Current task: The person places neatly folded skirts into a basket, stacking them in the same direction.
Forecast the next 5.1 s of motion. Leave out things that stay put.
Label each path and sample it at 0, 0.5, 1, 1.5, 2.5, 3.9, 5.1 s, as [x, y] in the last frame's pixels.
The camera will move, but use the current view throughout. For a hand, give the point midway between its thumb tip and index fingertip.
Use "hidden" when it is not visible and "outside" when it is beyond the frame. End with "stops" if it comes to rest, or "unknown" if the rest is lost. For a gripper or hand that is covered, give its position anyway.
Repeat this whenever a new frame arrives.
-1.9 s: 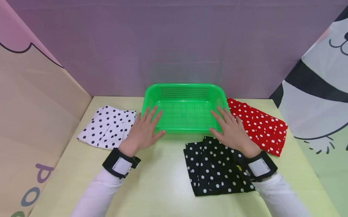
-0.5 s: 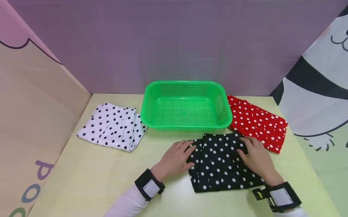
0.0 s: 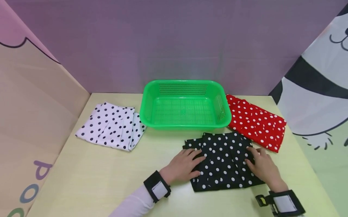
black skirt with white polka dots: [222, 163] [216, 161] [204, 160] [194, 159] [183, 158] stops
left hand: [204, 164] [197, 163] [185, 163] [176, 162] [163, 161] [156, 152] [159, 153]
right hand: [248, 155] [242, 156] [230, 156] [221, 154] [208, 154] [212, 150] [212, 152]

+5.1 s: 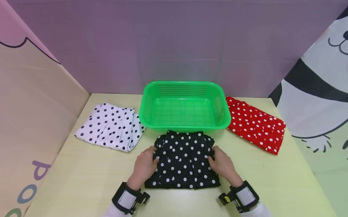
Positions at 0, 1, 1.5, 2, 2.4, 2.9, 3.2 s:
black skirt with white polka dots: [183, 160] [187, 157] [188, 153] [188, 138] [188, 128] [188, 115] [188, 105]
left hand: [158, 154] [158, 153] [158, 151] [159, 135] [160, 124] [161, 110] [162, 101]
right hand: [211, 153] [217, 150] [219, 147] [218, 133] [217, 122] [216, 108] [216, 99]

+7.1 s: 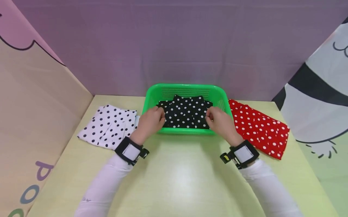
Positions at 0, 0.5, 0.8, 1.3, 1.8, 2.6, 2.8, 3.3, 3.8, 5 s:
white skirt with black polka dots: [113, 128] [113, 128] [113, 128] [113, 128] [113, 129] [113, 131] [112, 135] [114, 143] [117, 151] [139, 162]
left hand: [164, 118] [159, 134] [152, 140] [135, 135] [120, 126] [116, 129] [115, 132] [115, 141] [118, 148] [140, 160]
right hand: [208, 117] [210, 133] [210, 141] [204, 148] [200, 149] [195, 151] [192, 153] [183, 157] [171, 162] [162, 168]

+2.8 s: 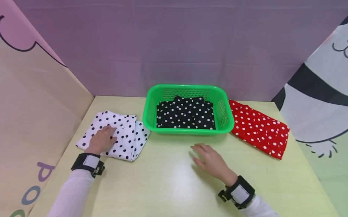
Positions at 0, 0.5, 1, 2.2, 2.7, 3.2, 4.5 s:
white skirt with black polka dots: [114, 136] [115, 144] [118, 151] [140, 163] [154, 164] [165, 165] [187, 165]
left hand: [116, 133] [116, 141] [119, 148] [141, 161] [147, 164] [148, 167] [170, 171]
right hand: [193, 153] [184, 157] [172, 163] [163, 168] [174, 167] [186, 167] [207, 165]

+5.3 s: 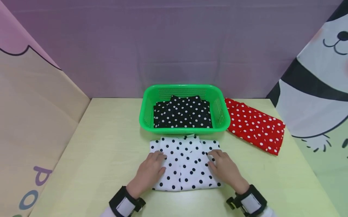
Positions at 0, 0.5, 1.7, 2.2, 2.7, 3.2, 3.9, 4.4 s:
white skirt with black polka dots: [185, 164] [185, 164] [184, 165] [186, 166] [187, 161] [185, 142] [185, 121] [185, 108]
left hand: [167, 162] [159, 159] [159, 159] [159, 160] [159, 157] [158, 140] [159, 118] [160, 103]
right hand: [209, 159] [216, 157] [214, 158] [216, 161] [220, 158] [218, 139] [215, 118] [214, 103]

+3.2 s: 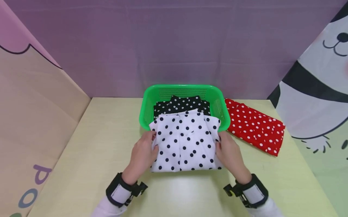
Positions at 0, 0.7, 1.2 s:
white skirt with black polka dots: [185, 142] [185, 121] [185, 108]
left hand: [158, 139] [159, 118] [160, 103]
right hand: [218, 139] [215, 118] [214, 103]

